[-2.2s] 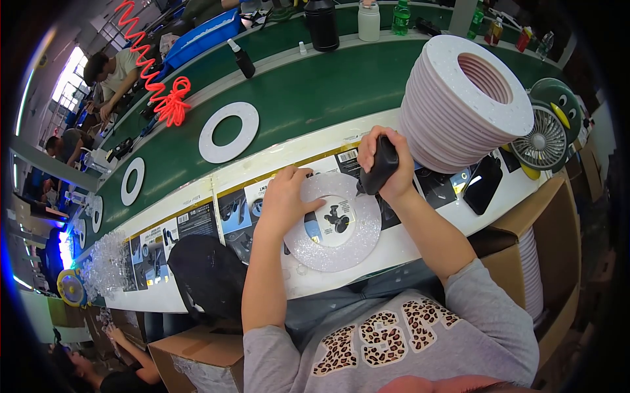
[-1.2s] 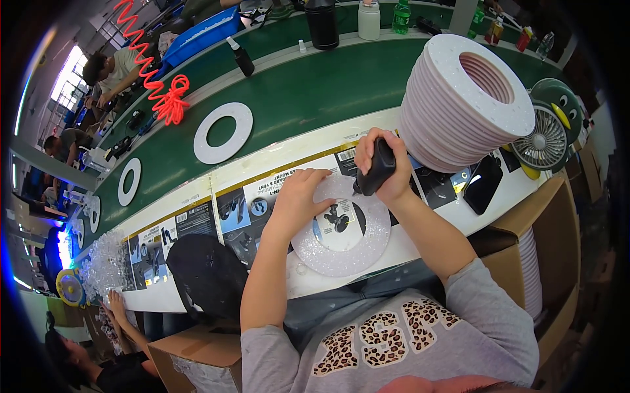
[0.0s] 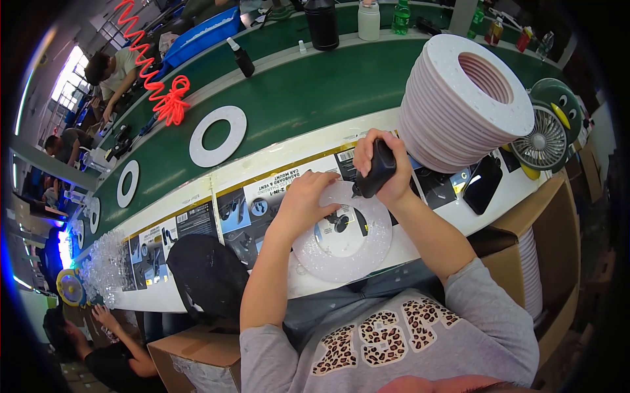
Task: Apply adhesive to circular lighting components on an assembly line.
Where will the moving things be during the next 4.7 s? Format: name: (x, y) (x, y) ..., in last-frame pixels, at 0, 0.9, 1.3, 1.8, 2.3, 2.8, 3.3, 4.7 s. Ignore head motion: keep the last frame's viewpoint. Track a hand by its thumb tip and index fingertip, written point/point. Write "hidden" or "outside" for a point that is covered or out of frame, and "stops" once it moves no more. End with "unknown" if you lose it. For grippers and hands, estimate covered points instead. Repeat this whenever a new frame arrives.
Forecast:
black glue squeeze bottle: (376, 170) (372, 172) (377, 167) (382, 161) (382, 162) (380, 160) (382, 159) (385, 159)
right hand: (387, 131)/(373, 156) (382, 134)/(366, 159) (388, 127)/(374, 152) (394, 125)/(380, 146) (392, 126)/(380, 147) (390, 123)/(376, 145) (393, 124)/(378, 145) (401, 125)/(383, 145)

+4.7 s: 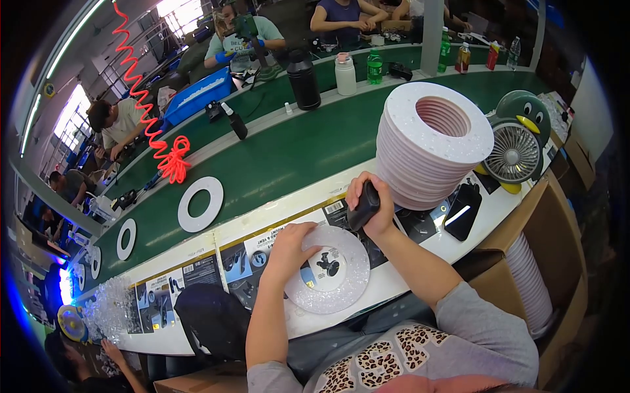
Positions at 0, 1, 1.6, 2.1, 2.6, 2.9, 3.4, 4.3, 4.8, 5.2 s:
white translucent ring: (326, 269) (326, 270) (326, 269) (326, 269) (325, 268) (322, 264) (320, 256) (317, 245) (338, 248) (338, 249)
black glue squeeze bottle: (364, 206) (363, 208) (361, 208) (362, 208) (363, 202) (349, 194) (341, 185) (341, 183) (351, 186) (353, 190)
left hand: (319, 249)/(315, 226) (318, 248)/(315, 227) (319, 248)/(315, 226) (319, 248)/(315, 226) (317, 248)/(313, 226) (311, 245)/(301, 223) (301, 242)/(287, 222) (296, 236)/(280, 221) (317, 237)/(300, 217) (317, 240)/(300, 225)
right hand: (375, 175)/(361, 194) (370, 176)/(359, 196) (368, 177)/(358, 197) (370, 176)/(359, 195) (377, 167)/(362, 186) (369, 166)/(358, 170) (352, 170)/(345, 169) (352, 170)/(346, 176) (359, 167)/(353, 165) (358, 169)/(348, 164)

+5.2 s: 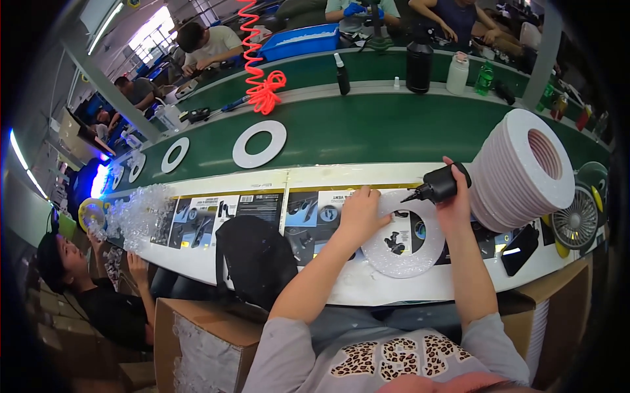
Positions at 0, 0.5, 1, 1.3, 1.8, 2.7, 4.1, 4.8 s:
black glue squeeze bottle: (440, 184) (437, 181) (428, 190) (419, 194) stops
left hand: (386, 218)/(376, 197) (385, 216)/(374, 192) (381, 219)/(368, 195) (381, 219)/(369, 195) (380, 218)/(369, 195) (380, 219)/(369, 194) (368, 202)/(365, 186) (357, 196)/(362, 192)
right hand: (453, 167)/(442, 158) (450, 164)/(437, 159) (423, 183)/(429, 171) (409, 192)/(415, 178) stops

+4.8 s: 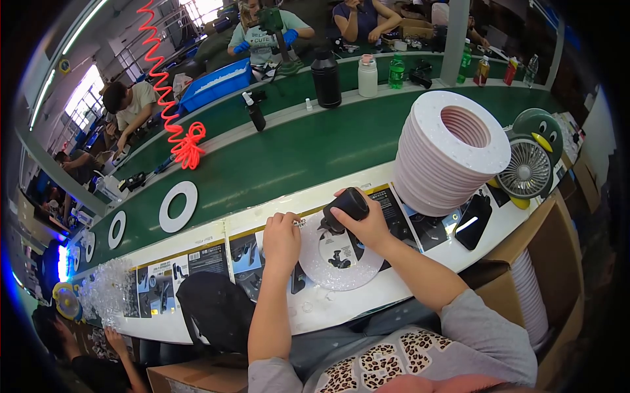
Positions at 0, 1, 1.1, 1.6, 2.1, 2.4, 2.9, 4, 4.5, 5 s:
left hand: (293, 226)/(297, 221) (320, 248)/(295, 236) (322, 247)/(300, 234) (328, 247)/(310, 229) stops

